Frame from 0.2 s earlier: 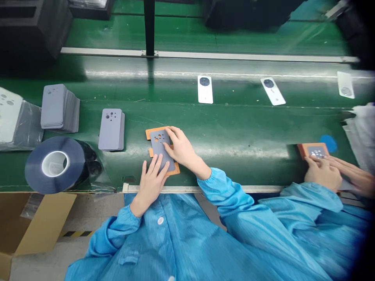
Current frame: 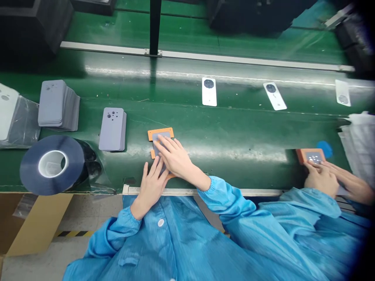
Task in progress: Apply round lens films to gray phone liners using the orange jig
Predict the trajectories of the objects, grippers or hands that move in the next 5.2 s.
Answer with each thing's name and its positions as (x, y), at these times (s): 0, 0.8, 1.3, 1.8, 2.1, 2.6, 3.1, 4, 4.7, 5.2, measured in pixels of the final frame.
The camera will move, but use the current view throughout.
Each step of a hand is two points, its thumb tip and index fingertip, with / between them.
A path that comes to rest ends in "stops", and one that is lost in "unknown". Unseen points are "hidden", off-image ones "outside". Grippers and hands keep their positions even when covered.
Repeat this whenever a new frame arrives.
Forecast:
gray and white phone liner: (162, 151) (166, 152) (149, 156) (148, 142) (162, 96) (173, 88) stops
round black lens film: hidden hidden hidden hidden hidden hidden (113, 163) (120, 166) (161, 146) (161, 141)
dark blue film roll: (53, 165) (53, 165) (53, 165) (53, 165) (53, 165) (52, 170) (55, 168) (60, 168) stops
left hand: (166, 177)/(170, 165) (166, 177)/(170, 164) (142, 163)/(144, 156) (129, 165)/(129, 157) (96, 187)/(94, 182) (109, 184)/(111, 179) (125, 183)/(130, 177) (109, 167)/(116, 166) (157, 143)/(157, 145) (154, 139)/(153, 140)
right hand: (161, 152)/(154, 142) (169, 150)/(169, 140) (153, 170)/(147, 162) (151, 153)/(152, 141) (165, 100)/(166, 96) (164, 101)/(166, 102) (120, 174)/(119, 169) (131, 177)/(130, 172) (167, 142)/(166, 141) (167, 138)/(165, 137)

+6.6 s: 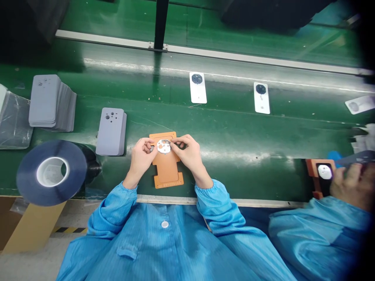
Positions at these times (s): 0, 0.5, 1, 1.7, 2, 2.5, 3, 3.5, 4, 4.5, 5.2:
gray and white phone liner: (110, 131) (110, 131) (110, 131) (138, 144) (169, 155) (168, 164) (166, 162) (163, 156) (165, 166) (168, 175) (121, 177)
round black lens film: (164, 146) (173, 152) (181, 160) hidden hidden hidden hidden hidden hidden hidden (101, 168)
left hand: (156, 148)/(153, 144) (156, 148)/(154, 144) (155, 151)/(152, 145) (150, 164)/(160, 163) (176, 191)/(179, 202) (163, 186)/(171, 174) (163, 186)/(171, 175) (163, 186)/(169, 178) (166, 187)/(171, 176) (153, 174)/(156, 169) (141, 165)/(136, 152)
right hand: (172, 144)/(171, 142) (171, 144)/(172, 142) (174, 144)/(173, 142) (174, 140)/(172, 133) (173, 145)/(172, 124) (176, 152)/(166, 143) (169, 151)/(163, 136) (159, 158)/(154, 147) (174, 160)/(175, 149) (172, 159)/(173, 148) (156, 173)/(153, 160)

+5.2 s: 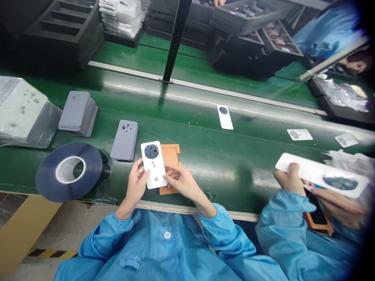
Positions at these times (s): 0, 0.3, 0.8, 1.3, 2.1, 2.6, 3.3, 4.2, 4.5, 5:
gray and white phone liner: (154, 165) (167, 121) (214, 115) stops
round black lens film: (152, 151) (166, 111) (215, 109) stops
round black lens film: hidden hidden hidden hidden (121, 181) (124, 180) (136, 178) (169, 155) stops
dark blue film roll: (70, 170) (70, 170) (70, 170) (70, 170) (78, 174) (63, 167) stops
left hand: (152, 168)/(145, 158) (128, 173)/(130, 171) (110, 191)/(105, 191) (105, 189)/(99, 189) (128, 195)/(128, 196) (107, 190)/(103, 186) (130, 178)/(129, 177) (162, 156)/(160, 155) stops
right hand: (164, 177)/(160, 167) (176, 130)/(176, 127) (182, 117)/(183, 116) (146, 162)/(144, 161) (130, 187)/(122, 188) (136, 188)/(126, 186) (143, 179)/(139, 175) (174, 154)/(171, 151) stops

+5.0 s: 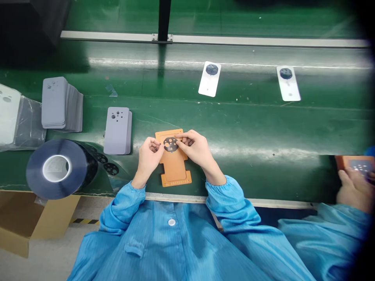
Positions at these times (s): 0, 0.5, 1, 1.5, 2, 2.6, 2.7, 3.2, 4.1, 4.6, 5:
gray and white phone liner: (117, 130) (117, 130) (117, 130) (128, 139) (175, 155) (173, 158) (173, 159) (170, 156) (153, 172) (142, 153) (164, 89)
round black lens film: (171, 144) (171, 146) (172, 147) (168, 151) hidden hidden hidden hidden (148, 166) (130, 141) (159, 77)
left hand: (163, 146)/(158, 146) (163, 146)/(158, 146) (157, 146)/(153, 148) (142, 154)/(150, 156) (181, 198)/(184, 196) (172, 185)/(179, 172) (172, 185)/(179, 172) (172, 185)/(178, 173) (149, 168)/(150, 158) (135, 167)/(128, 153) (88, 192)/(87, 194)
right hand: (177, 142)/(175, 138) (179, 140)/(179, 137) (181, 142)/(179, 137) (179, 141)/(178, 138) (182, 148)/(175, 128) (179, 149)/(171, 134) (177, 149)/(171, 133) (161, 156)/(161, 145) (166, 175)/(161, 165) (163, 156)/(159, 143) (179, 96)/(177, 90)

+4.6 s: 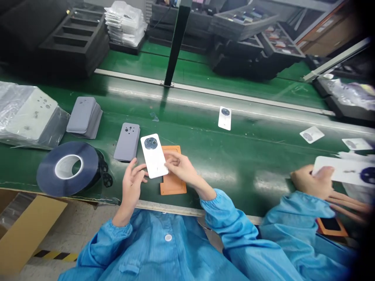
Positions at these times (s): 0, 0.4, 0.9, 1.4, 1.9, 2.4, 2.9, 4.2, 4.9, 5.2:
gray and white phone liner: (154, 155) (170, 115) (222, 123) stops
round black lens film: (151, 143) (167, 106) (221, 116) stops
round black lens film: hidden hidden hidden (140, 179) (139, 182) (131, 171) (159, 171) (171, 156) stops
dark blue film roll: (68, 167) (68, 167) (70, 170) (79, 171) (65, 163) stops
left hand: (143, 170)/(136, 159) (96, 190)/(93, 193) (129, 187)/(130, 189) (133, 184)/(134, 183) (112, 182)/(111, 180) (126, 181)/(129, 178) (158, 167)/(157, 167) (164, 157)/(161, 154) stops
right hand: (166, 164)/(162, 154) (179, 121)/(177, 117) (168, 131)/(167, 130) (148, 180)/(144, 185) (146, 182)/(144, 185) (146, 181)/(141, 182) (165, 166)/(162, 164) (176, 151)/(172, 151) (176, 152)/(176, 150) (177, 153)/(177, 151)

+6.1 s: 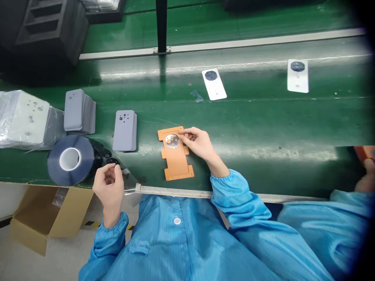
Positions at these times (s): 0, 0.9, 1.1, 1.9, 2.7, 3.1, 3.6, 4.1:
gray and white phone liner: (124, 130) (159, 147) (161, 148) (176, 152) (175, 153) (175, 153) (176, 153) (159, 158)
round black lens film: (172, 140) hidden hidden hidden hidden hidden hidden (155, 144)
left hand: (119, 168)/(116, 165) (156, 166)/(165, 163) (158, 168)/(168, 164) (175, 179)/(181, 166) (174, 178)/(180, 167) (174, 178)/(180, 166) (176, 180)/(180, 167) (154, 163)/(152, 153)
right hand: (181, 138)/(179, 135) (166, 143)/(168, 127) (164, 147)/(166, 128) (185, 154)/(179, 127) (178, 142)/(171, 133) (174, 150)/(165, 139) (182, 150)/(180, 140) (168, 166)/(161, 157)

